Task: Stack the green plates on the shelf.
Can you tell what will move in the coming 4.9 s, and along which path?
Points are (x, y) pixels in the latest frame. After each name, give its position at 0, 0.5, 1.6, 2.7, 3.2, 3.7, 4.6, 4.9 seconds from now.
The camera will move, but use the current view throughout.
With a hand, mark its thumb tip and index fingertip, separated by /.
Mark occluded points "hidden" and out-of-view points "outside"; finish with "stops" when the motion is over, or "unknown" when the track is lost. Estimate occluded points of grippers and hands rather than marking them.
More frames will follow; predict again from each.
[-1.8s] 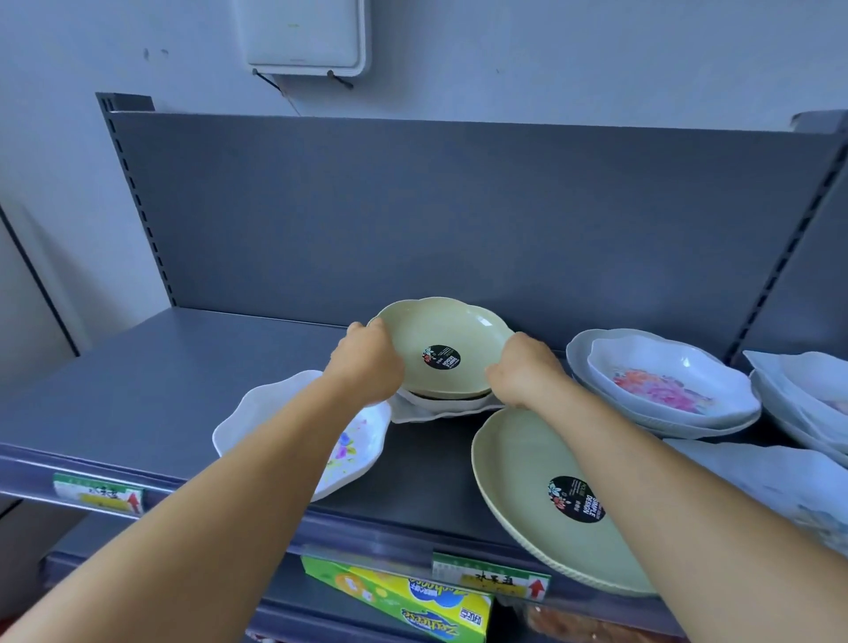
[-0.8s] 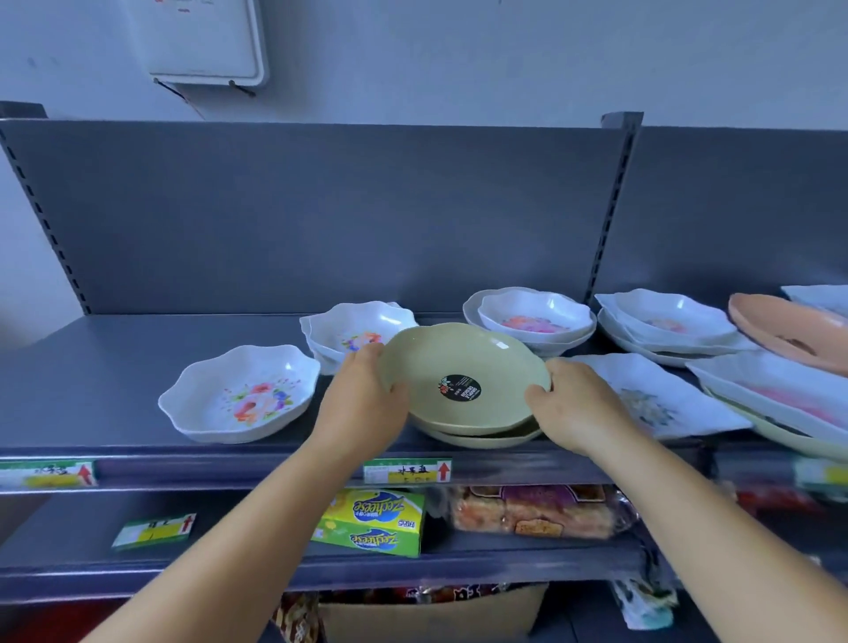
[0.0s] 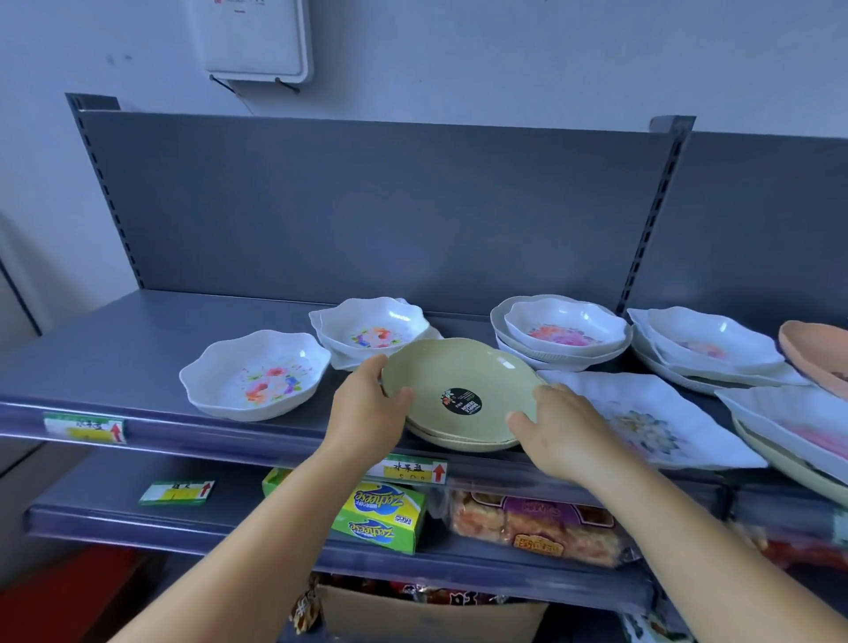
white lace floral bowl: (257, 375) (257, 375) (334, 299) (371, 314) (372, 320) (400, 278) (565, 307) (566, 308)
white lace floral bowl: (371, 326) (371, 326) (371, 326) (371, 326) (356, 334) (368, 304) (593, 320) (606, 321)
left hand: (404, 387)/(410, 374) (311, 365)/(292, 332) (278, 308)/(271, 312) (322, 321)/(332, 307) (320, 314)/(323, 295) (341, 289)/(366, 257) (492, 317)/(494, 323) (492, 317)/(505, 317)
right hand: (511, 405)/(533, 406) (401, 375)/(405, 343) (406, 305)/(402, 298) (433, 322)/(435, 321) (430, 327)/(425, 330) (460, 287)/(438, 264) (633, 314)/(647, 307) (631, 317)/(644, 311)

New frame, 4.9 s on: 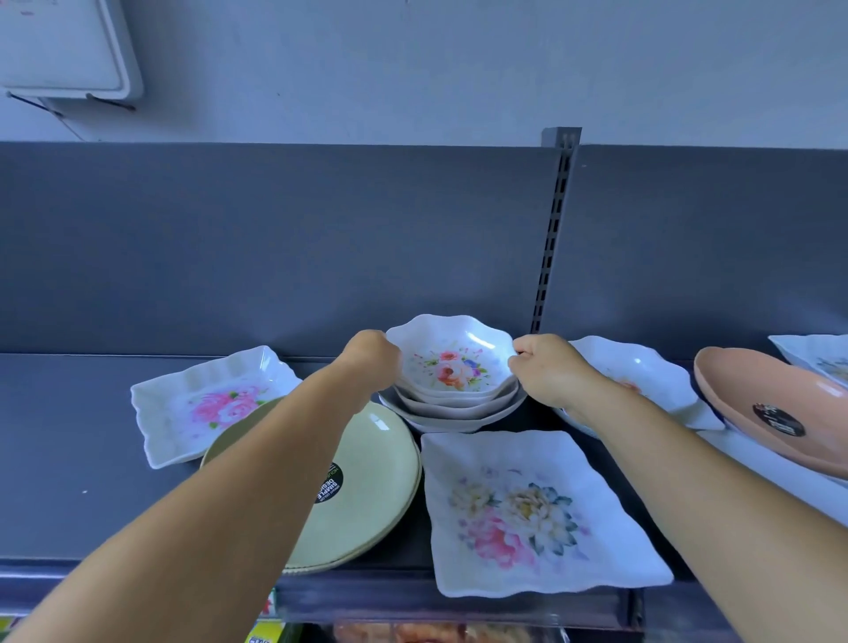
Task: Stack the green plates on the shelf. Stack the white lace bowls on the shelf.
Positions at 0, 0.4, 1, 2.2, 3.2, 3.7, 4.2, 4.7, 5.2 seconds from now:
square plate with mixed flowers: (530, 513) (530, 513) (530, 513) (526, 508) (357, 405) (225, 376) (235, 395) (233, 395) (264, 341)
left hand: (368, 370)/(375, 374) (367, 378)/(378, 377) (394, 349)/(397, 344) (465, 536)/(443, 465) (219, 490)/(253, 497) (108, 425)/(111, 429) (143, 429)/(139, 431) (127, 428)/(152, 423) (154, 351)/(169, 331)
right hand: (526, 362)/(534, 357) (534, 370)/(526, 366) (541, 381)/(529, 392) (668, 563)/(658, 568) (490, 424)/(464, 407) (326, 366)/(302, 357) (317, 369)/(303, 367) (305, 376)/(301, 375) (349, 340)/(339, 338)

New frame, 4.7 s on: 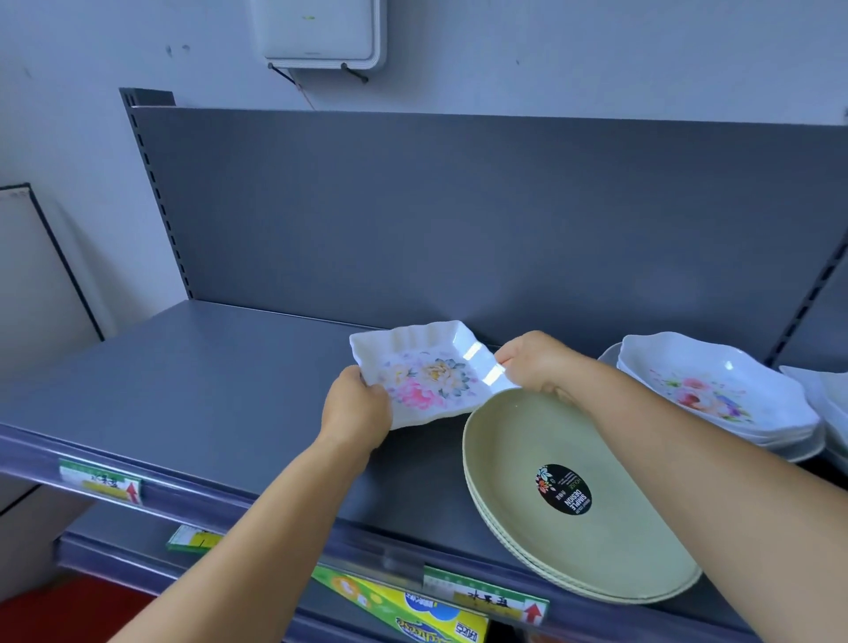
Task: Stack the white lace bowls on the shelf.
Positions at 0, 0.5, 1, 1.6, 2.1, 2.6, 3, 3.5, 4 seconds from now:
square plate with mixed flowers: (428, 374) (481, 326) (676, 376) outside outside outside outside outside outside
left hand: (367, 396)/(388, 394) (420, 328)/(429, 308) (611, 367)/(612, 341) outside outside outside outside outside outside
right hand: (514, 368)/(499, 365) (597, 340)/(570, 334) outside/(821, 404) outside outside outside outside outside outside

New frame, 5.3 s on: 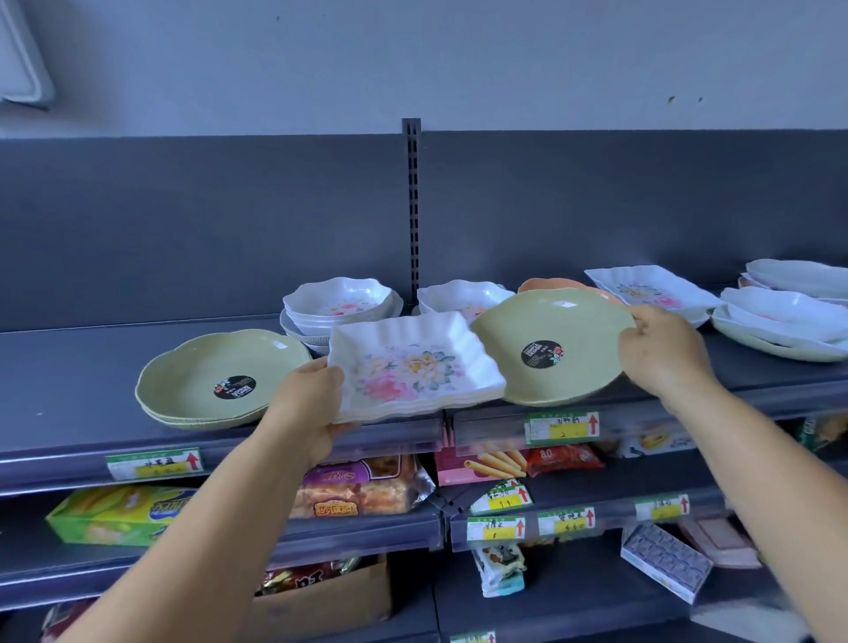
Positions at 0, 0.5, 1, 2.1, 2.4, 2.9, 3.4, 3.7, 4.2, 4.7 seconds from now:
square plate with mixed flowers: (411, 366) (423, 379) (431, 383) (432, 374) stops
green scalloped plate: (550, 346) (567, 328) (559, 319) (590, 304) (584, 305) (569, 284) (448, 279) (324, 308) (233, 361) (227, 366)
orange scalloped plates: (554, 284) (554, 284) (554, 284) (554, 284) (554, 284) (614, 303) (479, 307) (343, 344) (240, 403) (231, 413)
left hand: (339, 384)/(366, 365) (357, 388)/(378, 378) (356, 381)/(366, 391) (545, 302)/(541, 312) (545, 313)/(543, 321) (519, 299)/(522, 297) (390, 294)/(398, 294) (242, 328)/(249, 325) (138, 394)/(132, 396) (143, 402)/(133, 390)
right hand: (640, 334)/(608, 311) (660, 338)/(634, 330) (640, 329)/(608, 307) (643, 311)/(643, 322) (635, 315)/(627, 320) (630, 289)/(638, 301) (514, 271)/(511, 293) (393, 295)/(406, 310) (288, 344)/(304, 353) (290, 361)/(302, 370)

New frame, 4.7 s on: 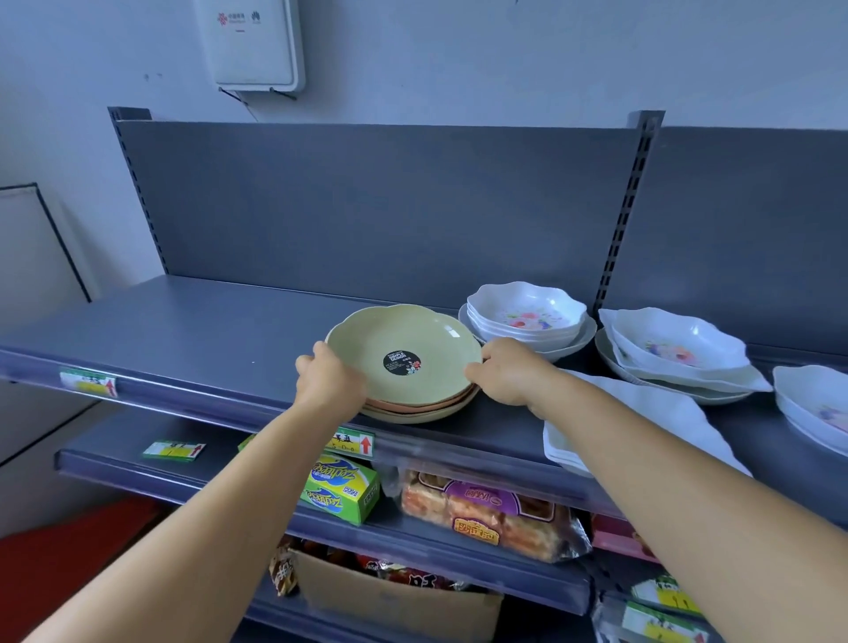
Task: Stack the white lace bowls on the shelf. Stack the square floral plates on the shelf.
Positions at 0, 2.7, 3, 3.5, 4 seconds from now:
white lace floral bowl: (676, 343) hidden hidden hidden (533, 305)
square plate with mixed flowers: (702, 381) (648, 356) hidden hidden hidden
right hand: (473, 368)/(485, 381) (738, 365)/(745, 358) unknown

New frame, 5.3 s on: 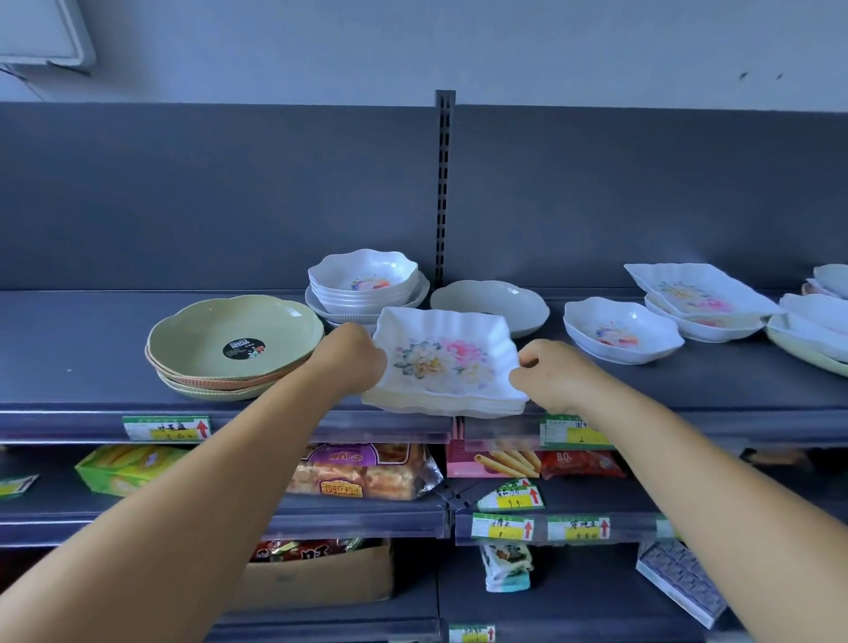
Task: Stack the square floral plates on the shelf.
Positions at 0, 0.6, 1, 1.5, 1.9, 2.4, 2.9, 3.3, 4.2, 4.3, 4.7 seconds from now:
square plate with mixed flowers: (444, 355) (454, 368) (450, 371) (451, 371) (498, 346) (515, 337) stops
grey scalloped plate: (489, 305) (489, 305) (497, 305) (508, 272) (537, 272) (522, 286) (338, 283) (237, 325) (262, 328) (262, 327) (269, 326)
left hand: (366, 355)/(363, 365) (379, 372)/(391, 381) (378, 354)/(391, 368) (380, 364)/(388, 372) (432, 347)/(442, 355) (446, 283)/(454, 320) (250, 310)/(267, 325) (138, 350)/(147, 367) (193, 336)/(178, 342) (196, 330)/(183, 341) (189, 329)/(181, 330)
right hand: (526, 378)/(536, 388) (530, 355)/(523, 363) (527, 328)/(515, 332) (546, 298)/(530, 299) (589, 300)/(571, 304) (582, 306)/(566, 315) (411, 285)/(405, 275) (308, 327)/(308, 333) (335, 335)/(331, 345) (338, 336)/(340, 344) (425, 281)/(442, 282)

